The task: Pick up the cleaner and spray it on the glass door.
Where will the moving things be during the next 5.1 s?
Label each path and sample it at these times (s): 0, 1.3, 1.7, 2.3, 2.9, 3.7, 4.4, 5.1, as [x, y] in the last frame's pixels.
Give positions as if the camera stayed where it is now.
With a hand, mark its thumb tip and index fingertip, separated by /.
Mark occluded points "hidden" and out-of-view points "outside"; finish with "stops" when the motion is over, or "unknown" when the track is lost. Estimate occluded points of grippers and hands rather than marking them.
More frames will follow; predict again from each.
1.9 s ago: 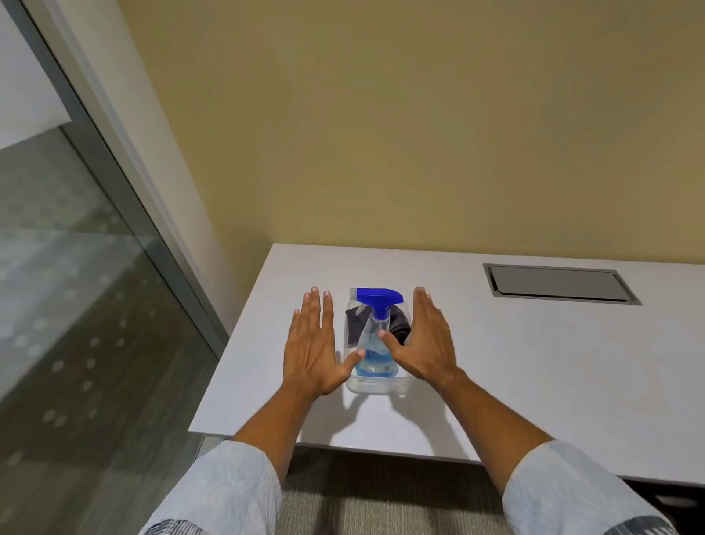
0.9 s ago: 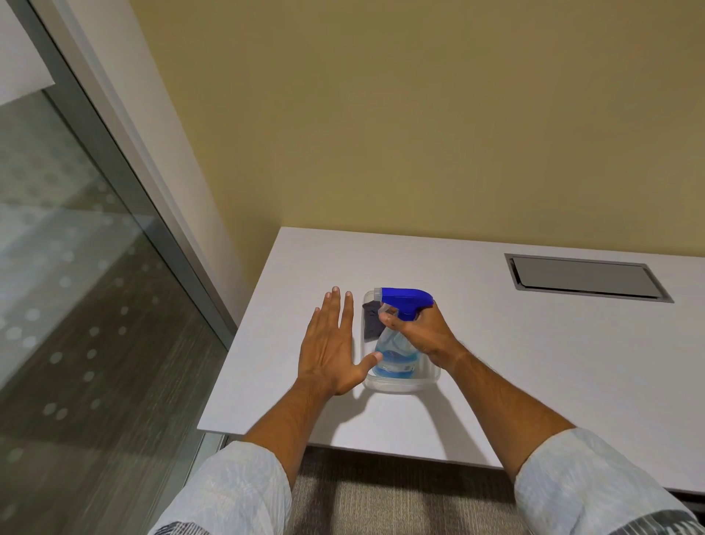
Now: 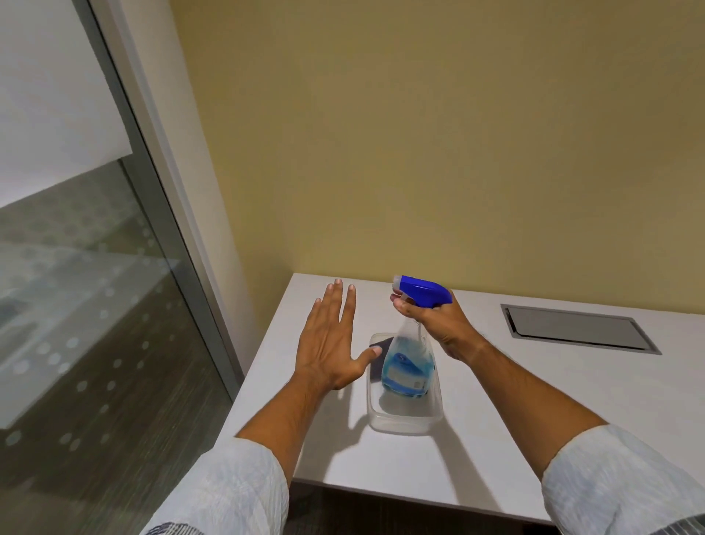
blue spray bottle: [410, 351] outside hidden hidden hidden hidden hidden hidden
right hand: [394, 302]/[398, 289] outside/[212, 427] unknown

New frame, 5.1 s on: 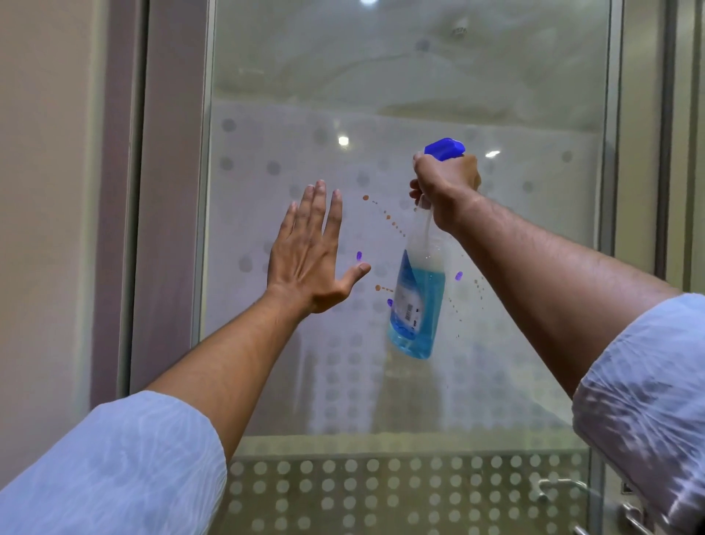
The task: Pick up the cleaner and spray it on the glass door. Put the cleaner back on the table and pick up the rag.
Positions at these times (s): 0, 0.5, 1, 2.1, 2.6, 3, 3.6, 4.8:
blue spray bottle: [419, 276] [478, 304] [584, 406] outside outside hidden hidden hidden
left hand: [366, 259]/[331, 189] [412, 276]/[377, 206] [532, 348]/[488, 272] outside outside unknown
right hand: [421, 160]/[430, 167] [474, 188]/[483, 196] [572, 266]/[577, 279] outside outside unknown

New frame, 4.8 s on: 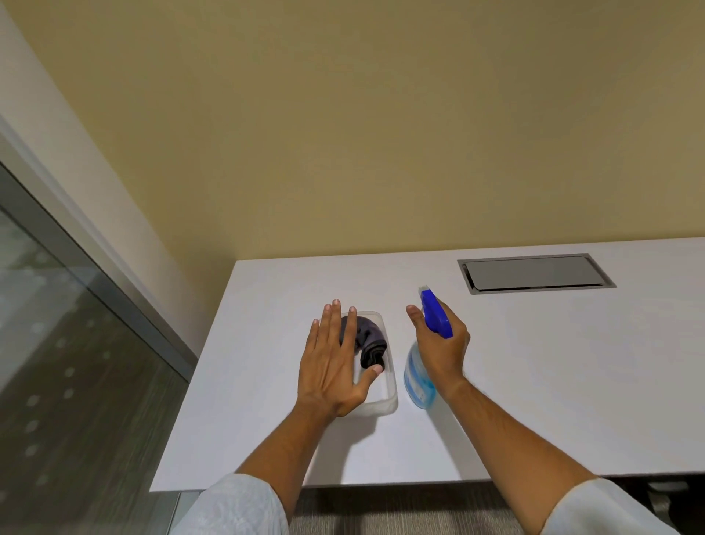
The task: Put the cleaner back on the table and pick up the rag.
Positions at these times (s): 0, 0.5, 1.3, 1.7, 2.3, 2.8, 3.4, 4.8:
dark gray rag: [367, 338] [367, 338] [367, 338] [367, 338] [354, 334] [352, 334] [340, 304] [351, 281]
left hand: [378, 362]/[350, 308] [380, 364]/[343, 310] [350, 360]/[309, 304] [332, 352]/[304, 308] [330, 338]/[327, 325] [327, 331]/[326, 326] [306, 295]/[312, 288] [333, 205]/[347, 201]
right hand: [411, 308]/[422, 301] [419, 315]/[444, 293] [342, 311]/[372, 267] [341, 325]/[360, 297] [369, 331]/[375, 328] [369, 326]/[373, 325] [365, 300]/[368, 302] [358, 216]/[341, 181]

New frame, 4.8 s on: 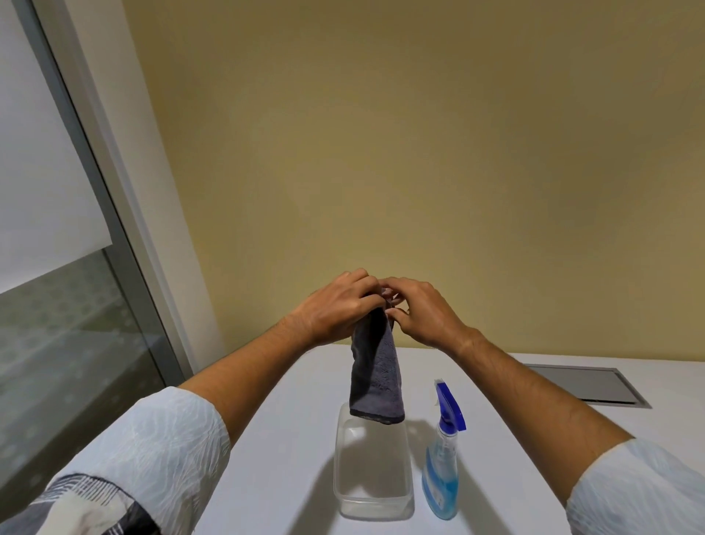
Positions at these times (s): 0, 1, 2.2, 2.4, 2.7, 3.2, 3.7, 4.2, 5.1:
dark gray rag: [376, 364] [378, 360] [377, 354] [378, 345] [378, 344] [356, 356] [286, 371] [160, 441] hidden
left hand: [367, 302]/[378, 300] [378, 319]/[371, 286] [361, 307]/[338, 288] [353, 304]/[336, 288] [341, 304]/[330, 290] [311, 318]/[299, 305] [215, 333]/[204, 319] [34, 410]/[20, 399] unknown
right hand: [385, 312]/[374, 285] [404, 321]/[392, 308] [412, 324]/[412, 317] [420, 316]/[412, 310] [418, 305]/[415, 294] [396, 311]/[395, 302] [324, 314]/[320, 305] [213, 354]/[206, 348] unknown

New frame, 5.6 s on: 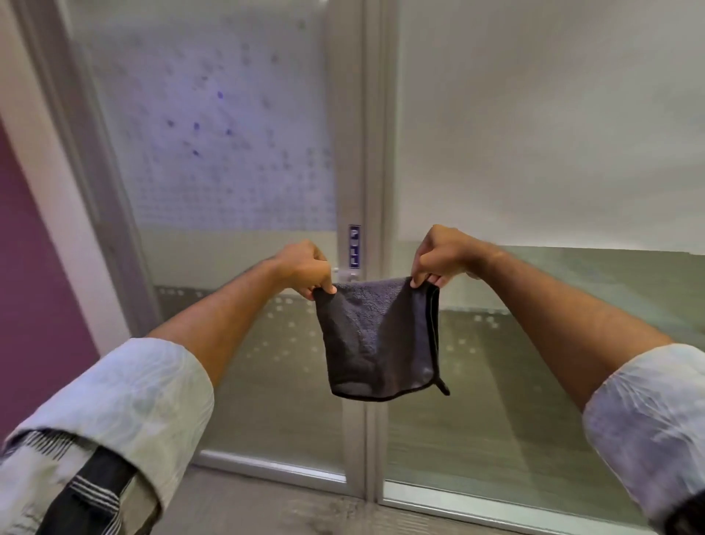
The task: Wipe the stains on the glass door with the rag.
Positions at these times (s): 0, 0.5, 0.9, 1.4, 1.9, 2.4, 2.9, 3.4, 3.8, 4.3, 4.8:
dark gray rag: [379, 338] [205, 311] [165, 280] [165, 224] [164, 180] [176, 123] [184, 116] [181, 118] [175, 118] [194, 117] [184, 111]
left hand: [326, 288]/[324, 287] [150, 266]/[143, 267] [110, 239]/[104, 239] [123, 191]/[117, 191] [130, 144]/[127, 142] [139, 85]/[138, 81] [148, 75]/[143, 66] [144, 79]/[120, 56] [137, 82]/[116, 56] [137, 96]/[117, 66] [137, 95]/[117, 67]
right hand: [417, 284]/[417, 279] [238, 259]/[240, 256] [191, 230]/[192, 226] [187, 184]/[189, 181] [178, 139]/[178, 138] [182, 81]/[183, 80] [188, 75]/[188, 72] [151, 108]/[169, 79] [140, 110]/[161, 77] [177, 108]/[181, 79] [165, 112]/[156, 84]

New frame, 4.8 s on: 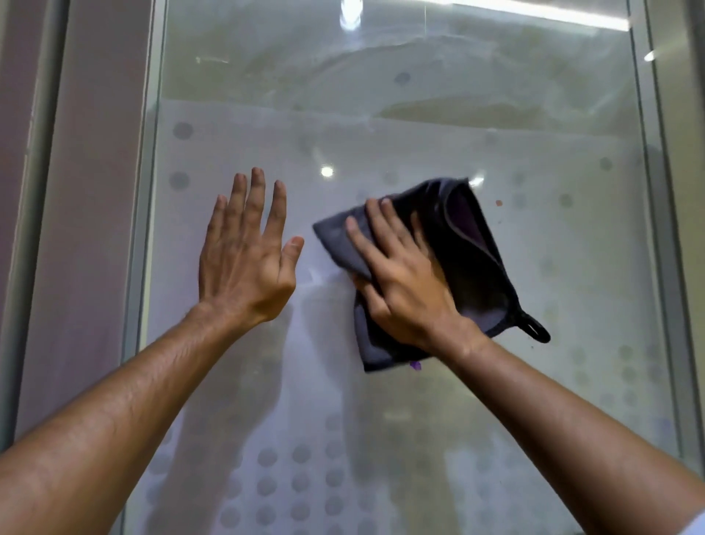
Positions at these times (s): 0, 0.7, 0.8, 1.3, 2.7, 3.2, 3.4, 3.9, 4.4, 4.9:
dark gray rag: [424, 274] [440, 320] [471, 324] [458, 317] [455, 355] [534, 267] [513, 269] [513, 295] [481, 311] [433, 342]
left hand: [296, 235]/[272, 174] [300, 246]/[277, 184] [303, 253]/[281, 189] [306, 257]/[282, 193] [307, 255]/[283, 192] [311, 255]/[283, 191] [312, 257]/[283, 191] [312, 261]/[283, 194] stops
right hand: [360, 274]/[354, 218] [391, 319]/[375, 263] [419, 321]/[409, 264] [387, 296]/[411, 234] [417, 359]/[386, 302] [505, 205]/[532, 176] [457, 240]/[460, 194] [450, 260]/[452, 212] [406, 281]/[434, 227] [372, 332]/[369, 281]

